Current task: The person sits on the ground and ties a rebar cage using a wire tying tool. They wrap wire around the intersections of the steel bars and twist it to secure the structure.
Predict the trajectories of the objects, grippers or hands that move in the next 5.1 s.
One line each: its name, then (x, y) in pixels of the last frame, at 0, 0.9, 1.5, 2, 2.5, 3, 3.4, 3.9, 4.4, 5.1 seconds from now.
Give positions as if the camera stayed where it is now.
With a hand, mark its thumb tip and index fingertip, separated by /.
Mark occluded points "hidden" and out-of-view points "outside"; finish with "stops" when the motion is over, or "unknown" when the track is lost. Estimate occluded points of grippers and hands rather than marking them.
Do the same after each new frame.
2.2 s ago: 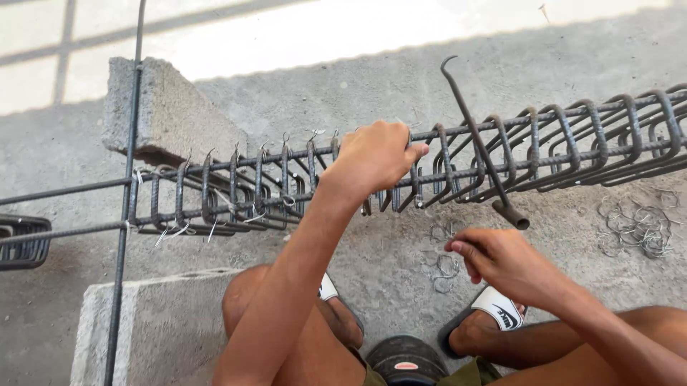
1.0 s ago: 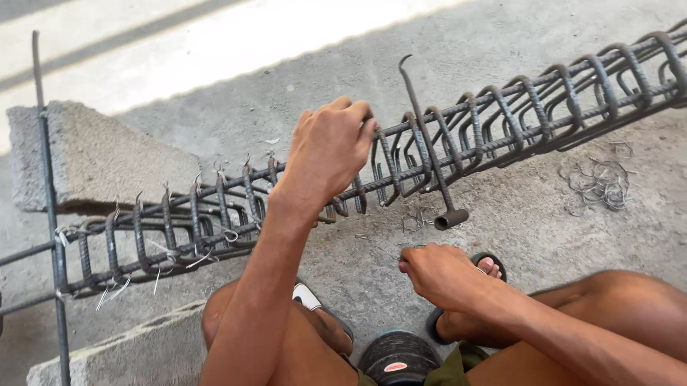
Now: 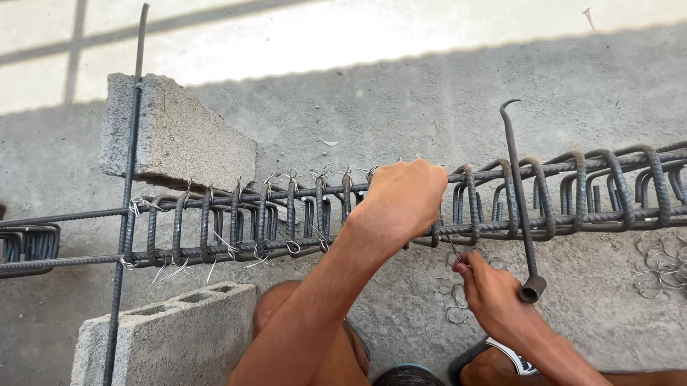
short bent tie wire: (451, 243) (453, 234) (449, 235) (450, 229) (455, 228) (454, 226) (451, 220) (443, 215) (444, 206) hidden
left hand: (420, 201)/(418, 204) (425, 193)/(419, 195) (422, 193)/(415, 193) (425, 205)/(425, 206) (435, 222)/(425, 213) (463, 235)/(433, 198) (457, 223)/(422, 198) (448, 212)/(420, 191) (443, 217)/(426, 187) (443, 206)/(425, 194)
right hand: (462, 271)/(462, 271) (461, 245)/(454, 267) (453, 244)/(455, 270) (458, 239)/(459, 262) (464, 239)/(465, 259) (464, 236)/(474, 267) (461, 230)/(476, 263) (454, 225)/(475, 257) (499, 194)/(501, 213) (538, 201)/(539, 199)

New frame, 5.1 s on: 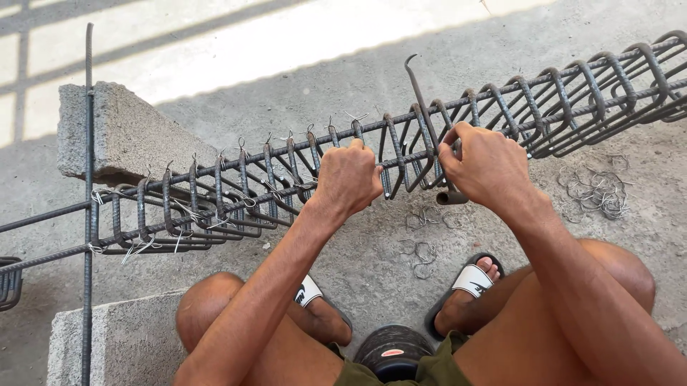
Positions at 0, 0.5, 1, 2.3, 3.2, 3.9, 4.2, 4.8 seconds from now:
steel wire tying hook with T-handle: (430, 131) (430, 131) (421, 131) (350, 137) (382, 122) (469, 165) (463, 197) (404, 246)
left hand: (377, 174)/(361, 166) (374, 169)/(362, 163) (376, 170)/(369, 164) (374, 169)/(361, 177) (375, 166)/(358, 164) (381, 155)/(378, 158) (380, 148)/(377, 153) (366, 165)/(362, 167)
right hand: (446, 150)/(450, 152) (429, 160)/(431, 142) (444, 169)/(456, 141) (427, 184)/(408, 165) (438, 184)/(423, 161) (534, 204)/(515, 177) (564, 246)/(535, 211) (492, 278)/(453, 253)

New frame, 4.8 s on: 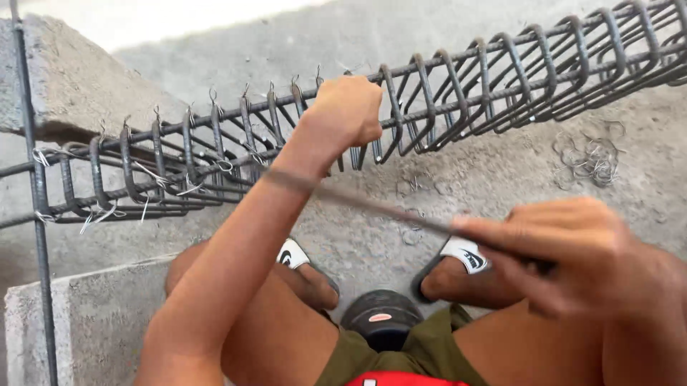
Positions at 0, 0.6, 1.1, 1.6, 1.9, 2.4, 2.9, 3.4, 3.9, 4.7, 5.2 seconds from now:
steel wire tying hook with T-handle: (413, 220) (490, 200) (434, 168) (421, 183) (512, 194) (473, 222) (486, 229) (480, 224) (481, 200) (471, 198) (460, 194)
left hand: (358, 123)/(354, 126) (384, 116)/(382, 122) (349, 81)/(352, 86) (354, 95)/(350, 94) (409, 77)/(404, 82) (398, 123)/(385, 122) (392, 119)/(389, 125) (397, 123)/(389, 129) (392, 125)/(389, 127) (390, 118)/(385, 120) (388, 117)/(383, 118)
right hand: (497, 253)/(457, 226) (536, 241)/(508, 204) (473, 206)/(460, 177) (456, 216)/(442, 187) (569, 244)/(551, 211) (517, 257)/(500, 236) (532, 273)/(523, 247) (524, 261)/(511, 239) (506, 237)/(507, 230) (507, 238)/(506, 222) (500, 239)/(494, 211)

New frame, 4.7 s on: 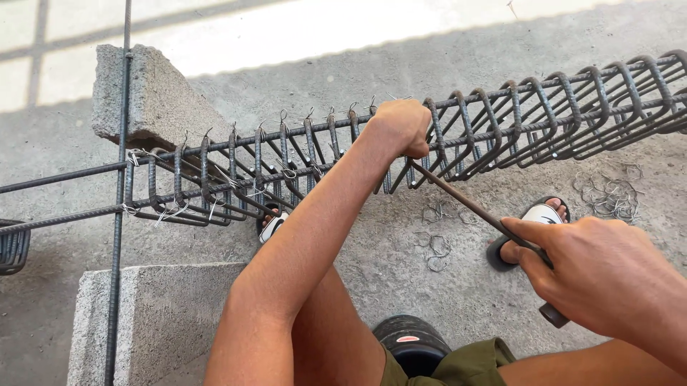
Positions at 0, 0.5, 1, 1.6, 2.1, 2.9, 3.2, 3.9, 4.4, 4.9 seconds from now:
steel wire tying hook with T-handle: (485, 217) (476, 213) (472, 219) (474, 227) (472, 223) (485, 227) (485, 228) (454, 221) stops
left hand: (409, 148)/(405, 150) (408, 147)/(403, 148) (411, 148)/(398, 144) (414, 154)/(396, 149) (413, 155)/(397, 151) (402, 153)/(399, 156) (406, 152)/(395, 158) (401, 147)/(394, 154) (392, 147)/(394, 151) (400, 143)/(395, 143)
right hand: (520, 252)/(518, 239) (513, 253)/(507, 229) (500, 282)/(504, 245) (504, 301)/(498, 246) (501, 295)/(500, 245) (546, 290)/(503, 250) (556, 275)/(497, 245) (522, 281)/(467, 253) (498, 265)/(480, 269) (472, 260)/(474, 286)

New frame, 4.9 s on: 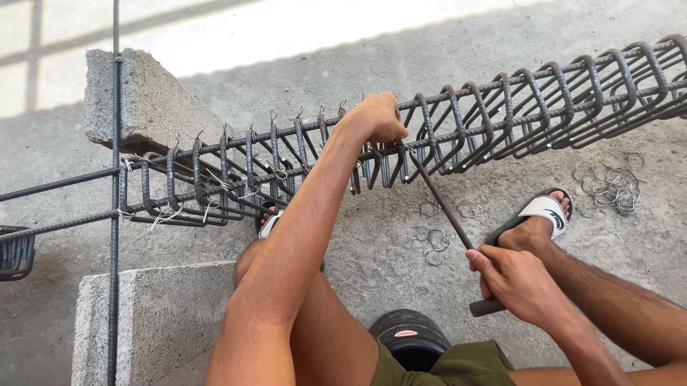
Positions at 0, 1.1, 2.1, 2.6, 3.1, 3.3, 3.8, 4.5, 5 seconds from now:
steel wire tying hook with T-handle: (453, 221) (453, 232) (478, 240) (484, 230) (498, 186) (491, 182) (486, 162) (452, 155) (395, 169)
left hand: (397, 138)/(392, 139) (405, 133)/(383, 143) (420, 147)/(384, 143) (401, 133)/(386, 135) (393, 144)/(376, 142) (388, 122)/(376, 129) (398, 145)/(381, 141) (348, 98)/(346, 105) (335, 92)/(329, 97)
right hand: (472, 255)/(475, 282) (481, 257)/(498, 269) (497, 253)/(524, 272) (509, 249)/(530, 262) (536, 218)/(562, 229) (530, 215)/(562, 227) (516, 192)/(544, 211) (455, 199)/(458, 215) (398, 204)/(401, 214)

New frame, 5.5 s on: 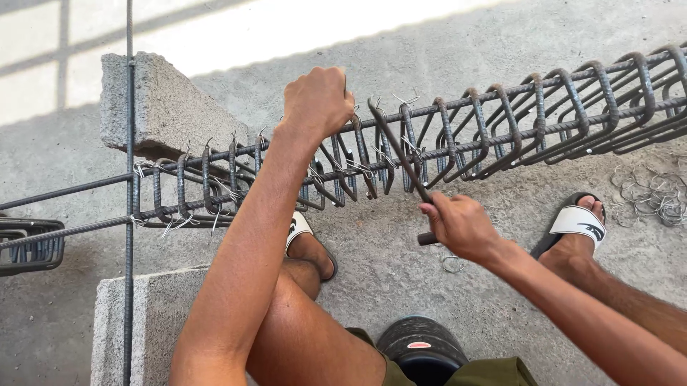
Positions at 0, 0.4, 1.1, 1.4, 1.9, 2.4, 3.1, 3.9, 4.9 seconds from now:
steel wire tying hook with T-handle: (406, 166) (561, 151) (541, 152) (539, 145) (533, 137) (554, 123) (562, 109) (551, 108) (573, 87)
short bent tie wire: hidden hidden (460, 248) (457, 249) (456, 250) (459, 252) (468, 248) (518, 259) (524, 195)
left hand: (342, 93)/(336, 100) (437, 245)/(423, 245) (448, 241)/(448, 235) (438, 250)/(439, 243) (439, 250)/(440, 247) (437, 253)/(436, 249) (455, 250)/(464, 250) (504, 263)/(515, 267) (532, 192)/(531, 180)
right hand: (423, 207)/(429, 209) (574, 208)/(593, 224) (568, 202)/(597, 206) (561, 190)/(585, 202) (549, 177)/(571, 199) (560, 156)/(565, 181) (573, 159)/(567, 158) (561, 148)/(564, 130) (522, 203)/(516, 197)

